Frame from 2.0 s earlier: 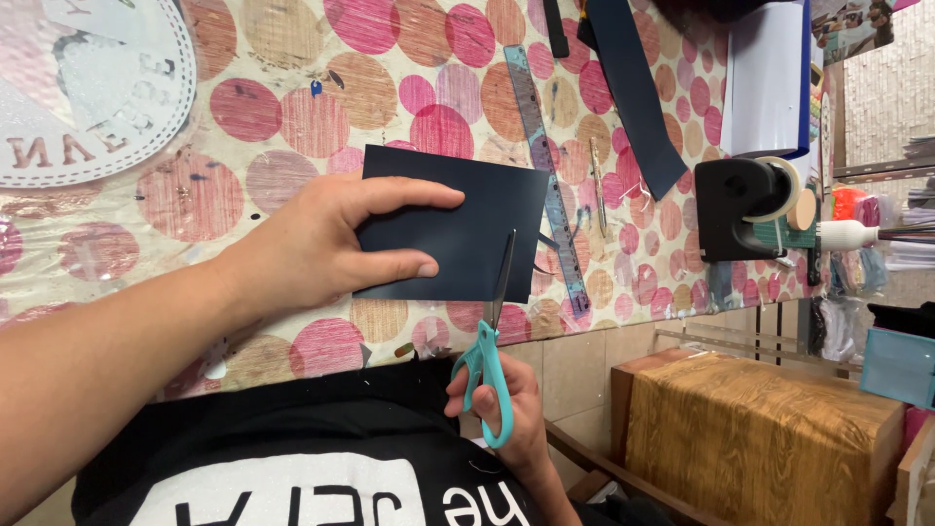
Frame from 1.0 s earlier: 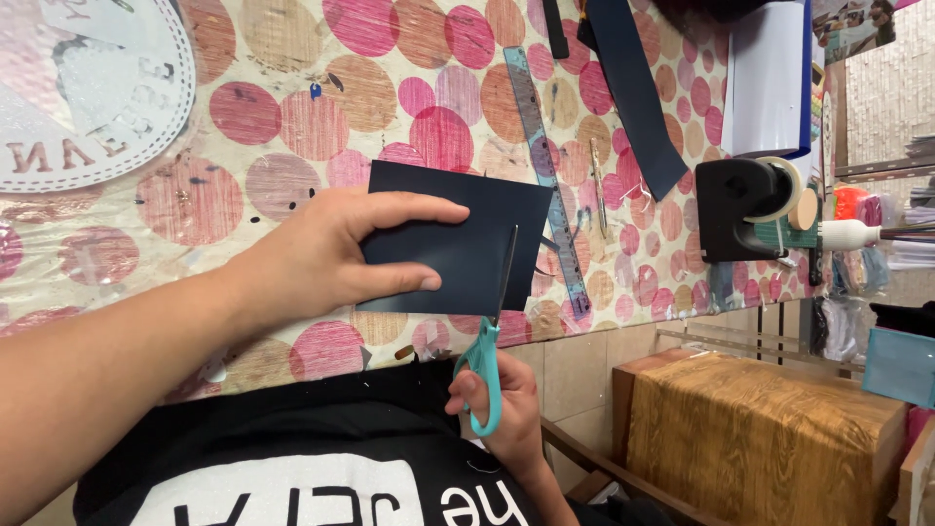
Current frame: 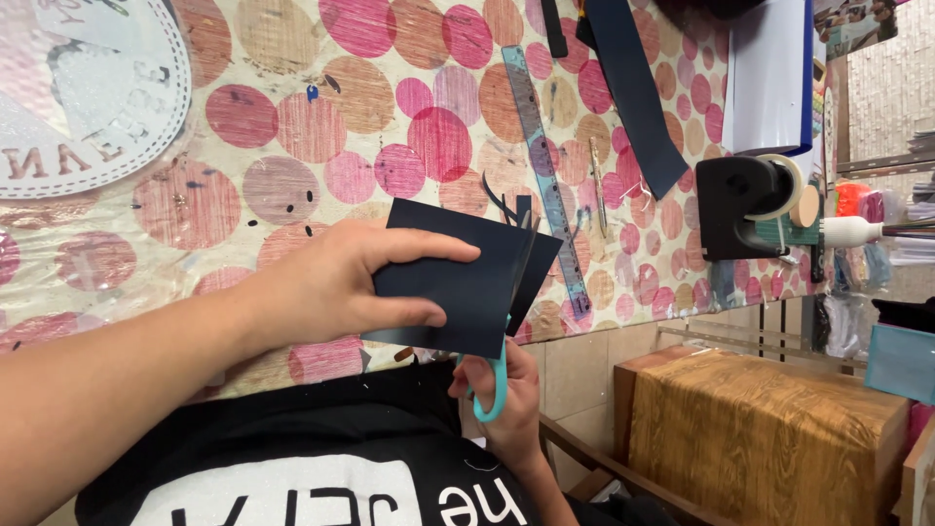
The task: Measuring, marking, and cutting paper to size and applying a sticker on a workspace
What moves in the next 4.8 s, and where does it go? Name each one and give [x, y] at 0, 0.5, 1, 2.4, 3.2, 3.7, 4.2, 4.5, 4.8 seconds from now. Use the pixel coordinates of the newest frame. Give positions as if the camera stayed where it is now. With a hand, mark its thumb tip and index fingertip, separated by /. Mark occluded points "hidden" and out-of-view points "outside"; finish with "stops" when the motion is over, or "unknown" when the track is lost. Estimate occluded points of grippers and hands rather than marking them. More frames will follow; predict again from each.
dark navy paper square: [450, 278] [444, 265] [338, 222] [249, 324] [314, 317] [352, 280] [321, 256] stops
turquoise-handled scissors: [505, 329] [557, 304] [507, 221] [509, 188] stops
round white Converse logo cutout: [61, 82] [61, 82] [61, 82] [142, 55] [399, 63] [487, 146] [336, 241] [331, 255] [326, 258]
left hand: [442, 320]/[475, 260] [436, 301]/[470, 234] [319, 249]/[345, 190] [221, 358]/[221, 312] [296, 346]/[312, 285] [311, 274]/[309, 205] [222, 292]/[226, 241] [276, 358]/[279, 303] [271, 352]/[274, 302]
right hand: [468, 357]/[465, 367] [509, 328]/[499, 334] [514, 258]/[520, 245] [211, 117]/[241, 20] [496, 60]/[500, 39] [565, 169]/[588, 145] [410, 218]/[422, 182] [391, 225]/[403, 188] [387, 227]/[401, 190]

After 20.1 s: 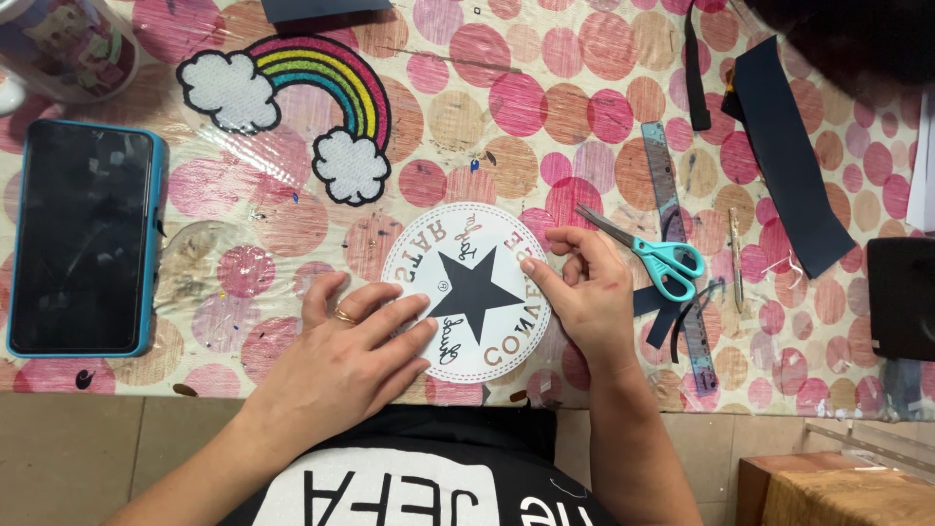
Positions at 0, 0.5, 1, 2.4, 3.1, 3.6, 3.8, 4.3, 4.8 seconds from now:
round white Converse logo cutout: [467, 292] [468, 291] [467, 291] [470, 289] [467, 291] [472, 285] [528, 225] [541, 138] [541, 138]
right hand: [526, 262]/[546, 239] [529, 262]/[546, 238] [527, 262]/[546, 237] [529, 261]/[548, 236] [527, 262]/[544, 239] [541, 272]/[559, 235] [603, 236]/[622, 202] [599, 243]/[614, 217] [529, 327]/[510, 310]

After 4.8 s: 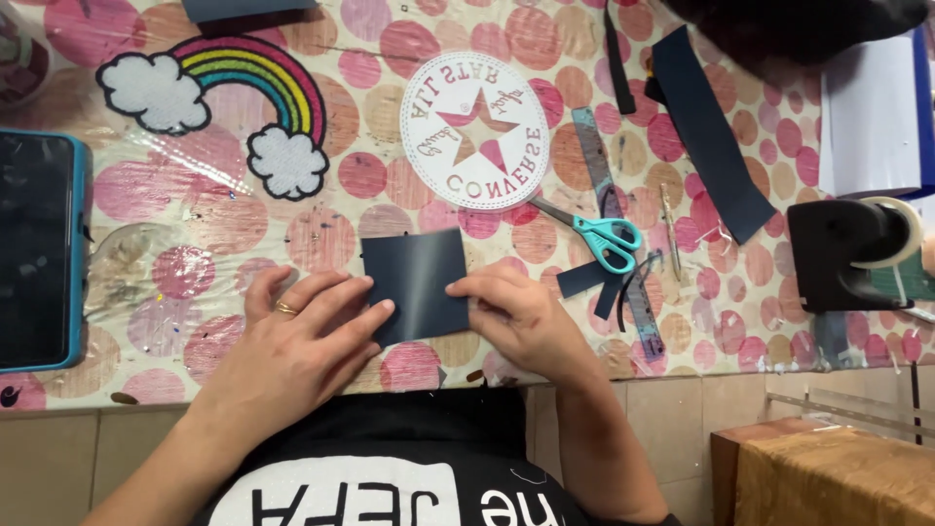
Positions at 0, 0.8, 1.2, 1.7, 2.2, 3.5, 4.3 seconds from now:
dark navy paper square: [415, 285] [436, 285] [445, 298] [445, 105] [427, 112] stops
round white Converse logo cutout: [475, 130] [484, 134] [594, 145] [673, 202] [602, 264] [445, 278] [452, 278]
left hand: [377, 347]/[389, 308] [401, 337]/[409, 320] [410, 360]/[430, 327] [440, 137]/[445, 135] [549, 239]/[554, 205] [301, 364]/[315, 350] [276, 353]/[274, 328]
right hand: [473, 307]/[453, 291] [520, 195]/[511, 187] [659, 201]/[674, 186] [731, 262]/[758, 255] [675, 288]/[692, 274] [448, 376]/[450, 348] [532, 334]/[535, 309]

